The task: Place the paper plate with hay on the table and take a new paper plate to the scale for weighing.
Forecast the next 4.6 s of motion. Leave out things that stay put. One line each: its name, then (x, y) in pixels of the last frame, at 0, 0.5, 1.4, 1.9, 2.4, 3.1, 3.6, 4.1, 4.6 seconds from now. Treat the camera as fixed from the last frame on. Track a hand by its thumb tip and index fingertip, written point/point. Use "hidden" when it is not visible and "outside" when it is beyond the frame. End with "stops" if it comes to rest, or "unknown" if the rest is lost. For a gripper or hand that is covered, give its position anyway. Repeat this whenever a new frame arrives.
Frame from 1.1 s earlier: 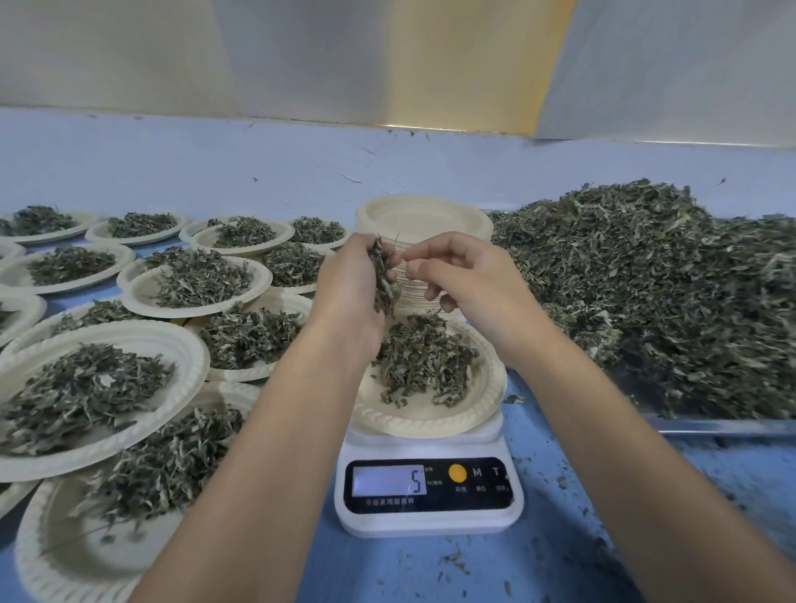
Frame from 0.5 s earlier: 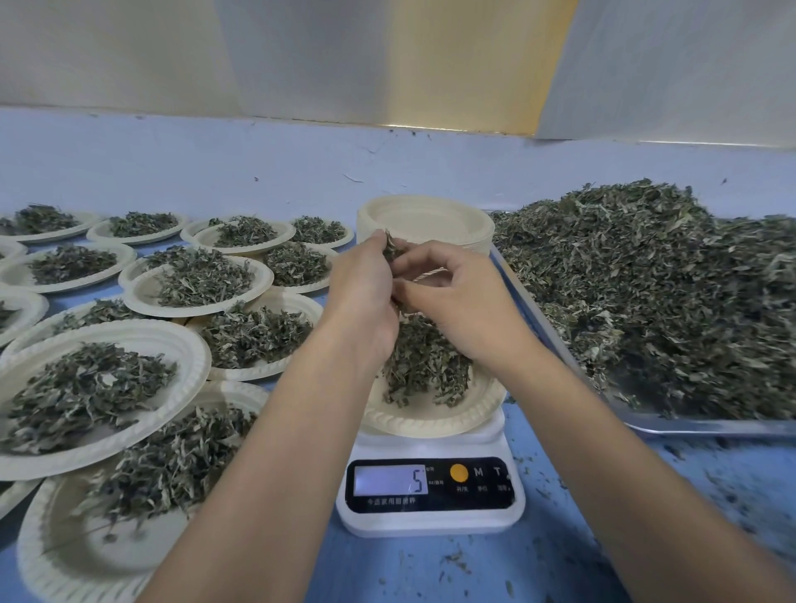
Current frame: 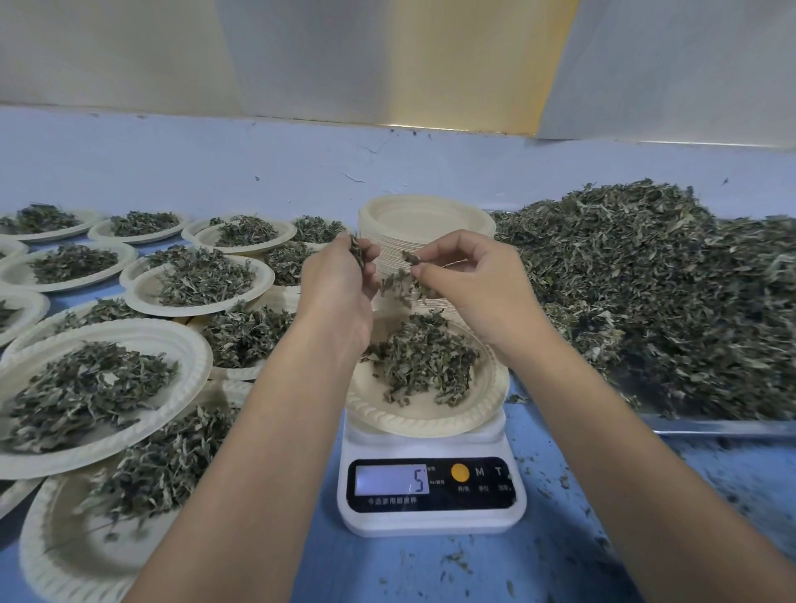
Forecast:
handful of hay: (359, 256) (368, 259) (370, 260) (398, 260) (405, 271) (385, 267) (404, 270) (547, 239) hidden
left hand: (345, 239)/(367, 241) (365, 240)/(382, 244) (367, 242)/(386, 246) (399, 239)/(413, 248) (410, 265)/(429, 256) (385, 264)/(398, 254) (406, 264)/(420, 249) (542, 248)/(547, 232) (626, 265)/(598, 284)
right hand: (410, 269)/(415, 261) (418, 266)/(421, 258) (424, 255)/(414, 253) (401, 265)/(409, 237) (427, 248)/(431, 236) (425, 270)/(425, 265) (433, 266)/(430, 269) (550, 255)/(549, 236) (620, 292)/(614, 274)

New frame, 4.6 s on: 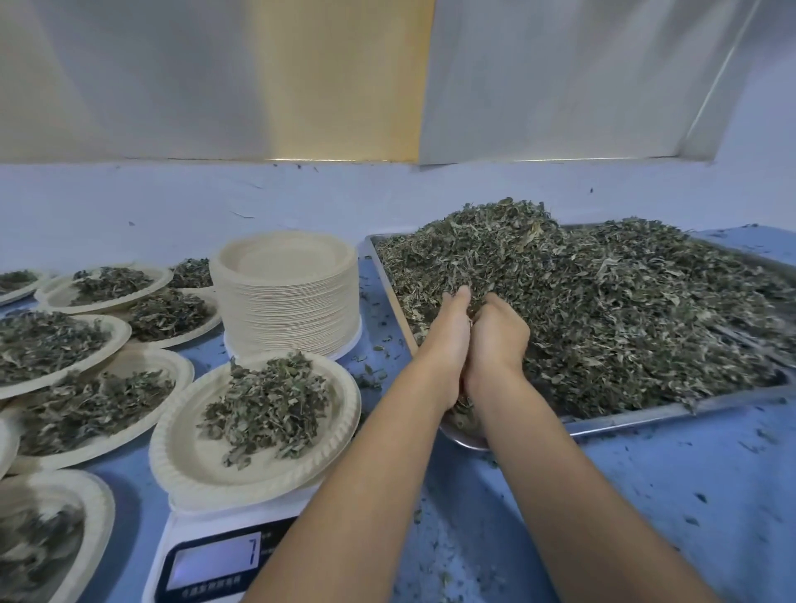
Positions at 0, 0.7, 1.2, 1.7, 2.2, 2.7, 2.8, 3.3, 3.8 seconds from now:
paper plate with hay: (257, 425) (257, 425) (257, 425) (257, 425) (261, 425) (196, 382) (153, 361) outside outside
left hand: (471, 284)/(462, 302) (449, 295)/(459, 303) (298, 284)/(318, 263) (168, 352)/(192, 324) (189, 367)/(206, 341) (142, 346)/(163, 324) (98, 327)/(122, 305) outside outside
right hand: (474, 310)/(473, 291) (462, 307)/(460, 297) (380, 289)/(364, 275) (346, 335)/(325, 320) (345, 343)/(328, 326) (290, 299)/(269, 278) (255, 280)/(234, 259) (69, 255)/(63, 251) outside

